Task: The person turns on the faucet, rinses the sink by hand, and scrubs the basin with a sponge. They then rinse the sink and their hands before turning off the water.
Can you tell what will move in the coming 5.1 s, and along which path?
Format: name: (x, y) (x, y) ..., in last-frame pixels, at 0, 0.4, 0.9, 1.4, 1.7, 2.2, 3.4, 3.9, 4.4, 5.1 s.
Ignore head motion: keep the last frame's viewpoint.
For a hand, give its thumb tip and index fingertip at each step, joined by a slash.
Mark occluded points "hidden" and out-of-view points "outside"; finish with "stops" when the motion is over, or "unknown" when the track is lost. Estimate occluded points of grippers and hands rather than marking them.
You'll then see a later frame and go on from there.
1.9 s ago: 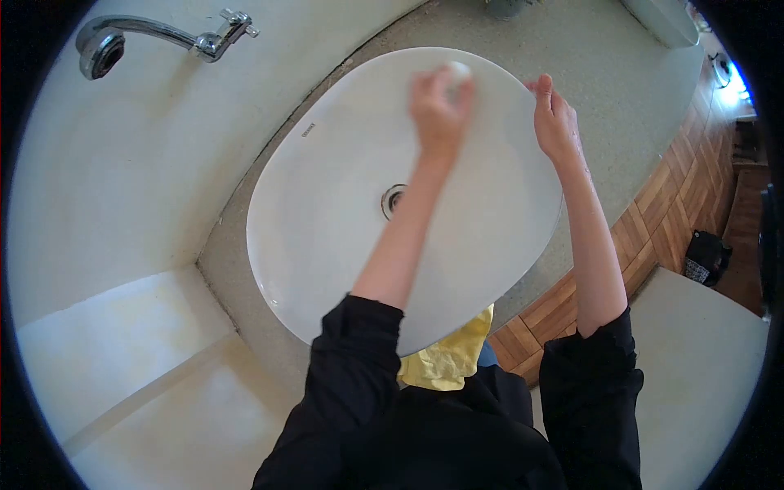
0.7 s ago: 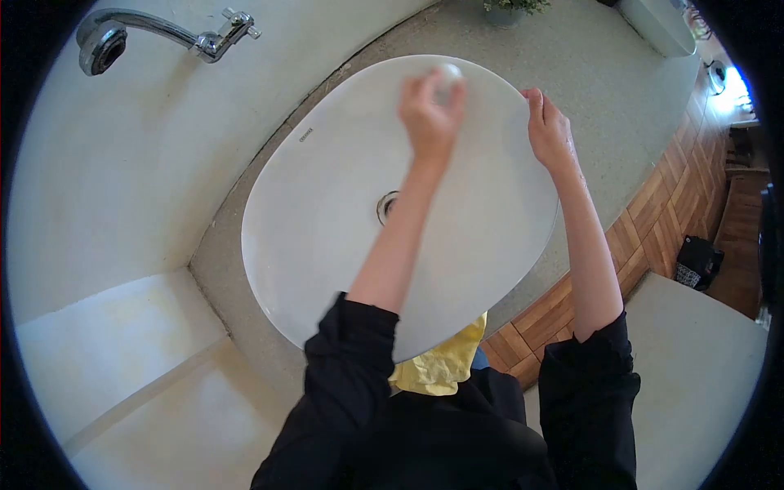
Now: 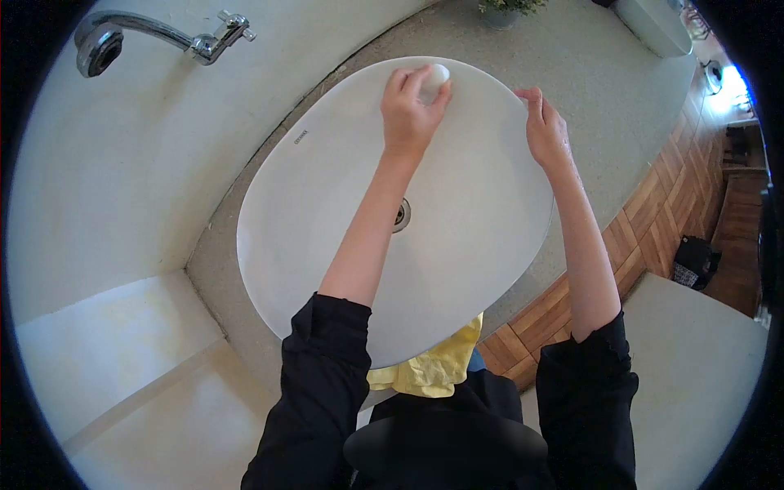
small white sponge: (435, 80) (418, 75) (425, 82) (487, 109) (413, 82) (454, 94) (392, 83) (421, 96) (464, 100) (396, 81)
left hand: (453, 87)/(438, 72) (435, 80)/(416, 68) (442, 89)/(424, 78) (499, 116)/(483, 103) (429, 85)/(411, 76) (472, 99)/(454, 87) (417, 87)/(399, 77) (439, 102)/(420, 93) (478, 108)/(459, 95) (414, 87)/(400, 76)

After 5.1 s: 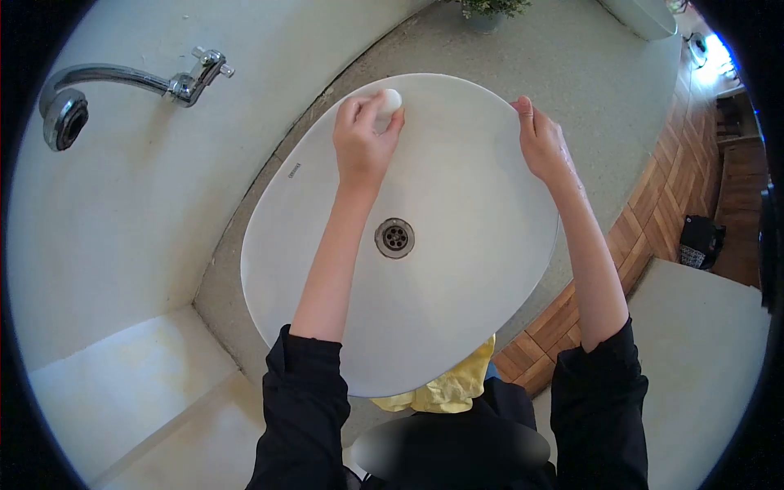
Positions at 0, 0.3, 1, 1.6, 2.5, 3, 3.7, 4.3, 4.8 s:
small white sponge: (387, 104) (451, 116) (452, 115) (462, 114) (452, 141) (408, 121) (466, 144) (417, 118) (455, 126)
left hand: (407, 109)/(391, 99) (462, 125)/(447, 111) (469, 121)/(450, 109) (470, 122)/(452, 107) (464, 149)/(447, 135) (423, 128)/(407, 113) (476, 153)/(463, 134) (435, 123)/(416, 109) (472, 131)/(453, 119)

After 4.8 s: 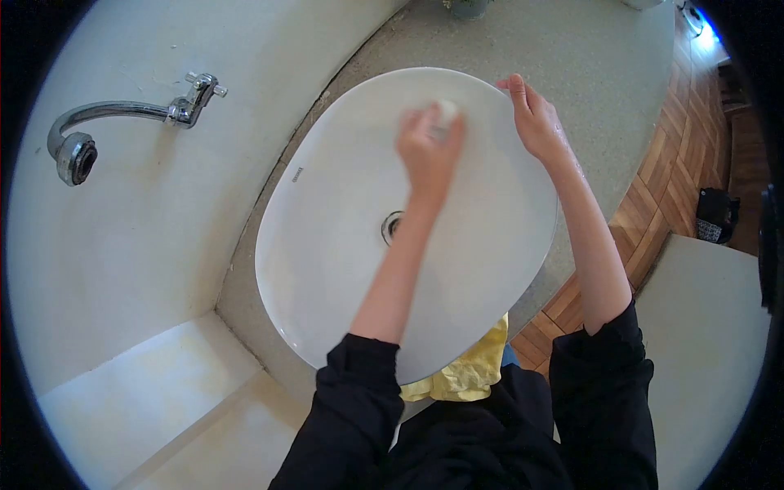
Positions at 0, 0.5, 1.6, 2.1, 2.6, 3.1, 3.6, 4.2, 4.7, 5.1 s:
small white sponge: (443, 115) (484, 139) (397, 112) (429, 130) (486, 174) (471, 191) (468, 166) (472, 220) stops
left hand: (461, 118)/(441, 109) (497, 144)/(478, 131) (415, 114)/(394, 101) (448, 134)/(426, 127) (497, 182)/(484, 164) (475, 197)/(469, 176) (470, 179)/(471, 157) (467, 234)/(477, 212) (458, 230)/(467, 211) (460, 225)/(469, 205)

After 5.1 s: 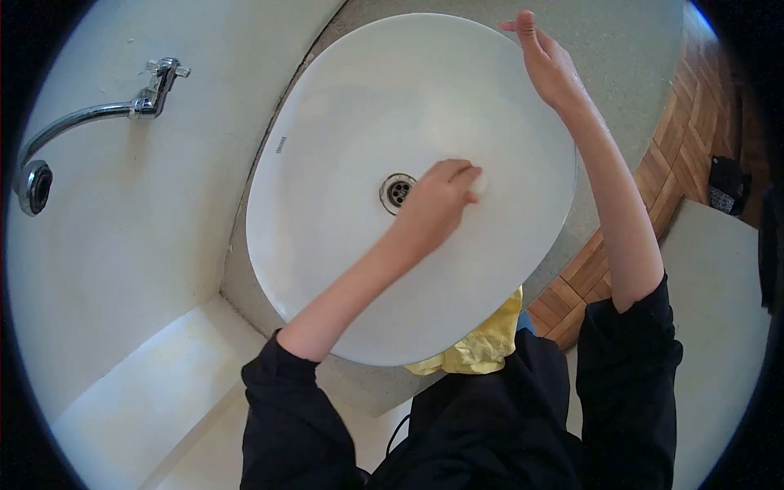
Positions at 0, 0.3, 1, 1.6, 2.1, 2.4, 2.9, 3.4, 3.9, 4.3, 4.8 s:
small white sponge: (477, 183) (482, 127) (480, 159) (493, 119) (514, 110) (512, 210) (528, 209) (548, 214) (560, 191) (521, 250) (491, 293)
left hand: (466, 187)/(476, 164) (479, 138)/(480, 112) (479, 173)/(479, 148) (505, 132)/(499, 104) (525, 132)/(522, 102) (515, 225)/(517, 196) (531, 221)/(536, 195) (547, 224)/(552, 192) (559, 204)/(564, 170) (518, 261)/(536, 232) (479, 306)/(503, 284)
right hand: (521, 16)/(509, 27) (526, 16)/(520, 33) (524, 14)/(520, 28) (533, 13)/(522, 28) (570, 15)/(509, 25) (604, 93)/(575, 76) (580, 129)/(589, 116) (569, 125)/(586, 103) unknown

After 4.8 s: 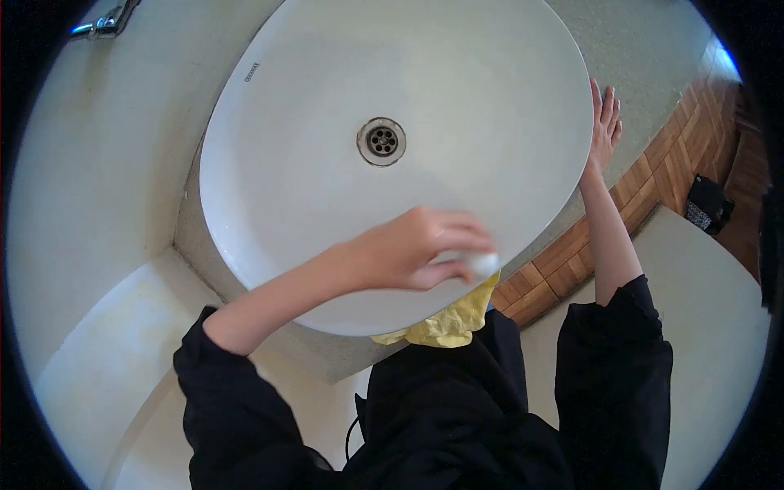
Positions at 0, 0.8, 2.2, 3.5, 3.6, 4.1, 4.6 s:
small white sponge: (481, 263) (558, 167) (561, 173) (518, 215) (553, 178) (550, 176) (558, 186)
left hand: (465, 277)/(497, 255) (543, 176)/(576, 155) (538, 197)/(569, 175) (501, 223)/(536, 205) (531, 195)/(569, 175) (530, 191)/(559, 163) (537, 198)/(565, 169)

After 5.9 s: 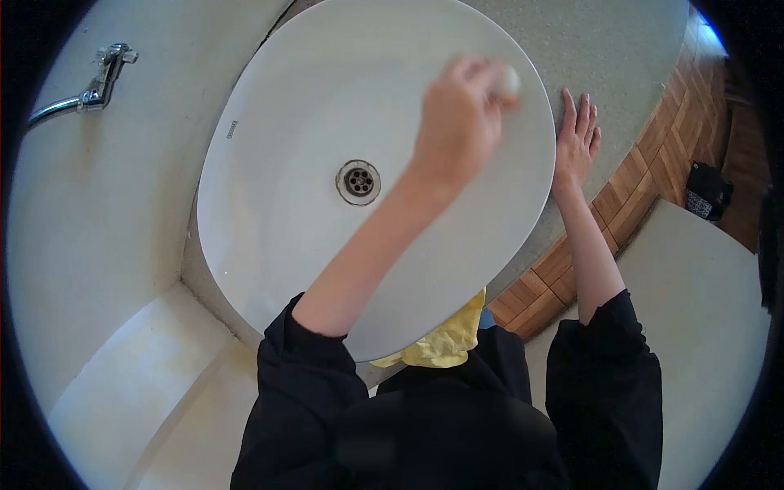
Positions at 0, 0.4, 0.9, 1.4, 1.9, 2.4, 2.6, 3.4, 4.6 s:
small white sponge: (506, 82) (505, 83) (517, 134) (506, 108) (490, 50) (532, 123) (507, 68) (438, 271) (457, 252)
left hand: (505, 118)/(510, 80) (501, 116)/(511, 86) (503, 141)/(516, 113) (494, 118)/(505, 87) (495, 86)/(501, 51) (524, 137)/(531, 100) (505, 94)/(507, 60) (439, 275)/(458, 252) (448, 255)/(473, 232)

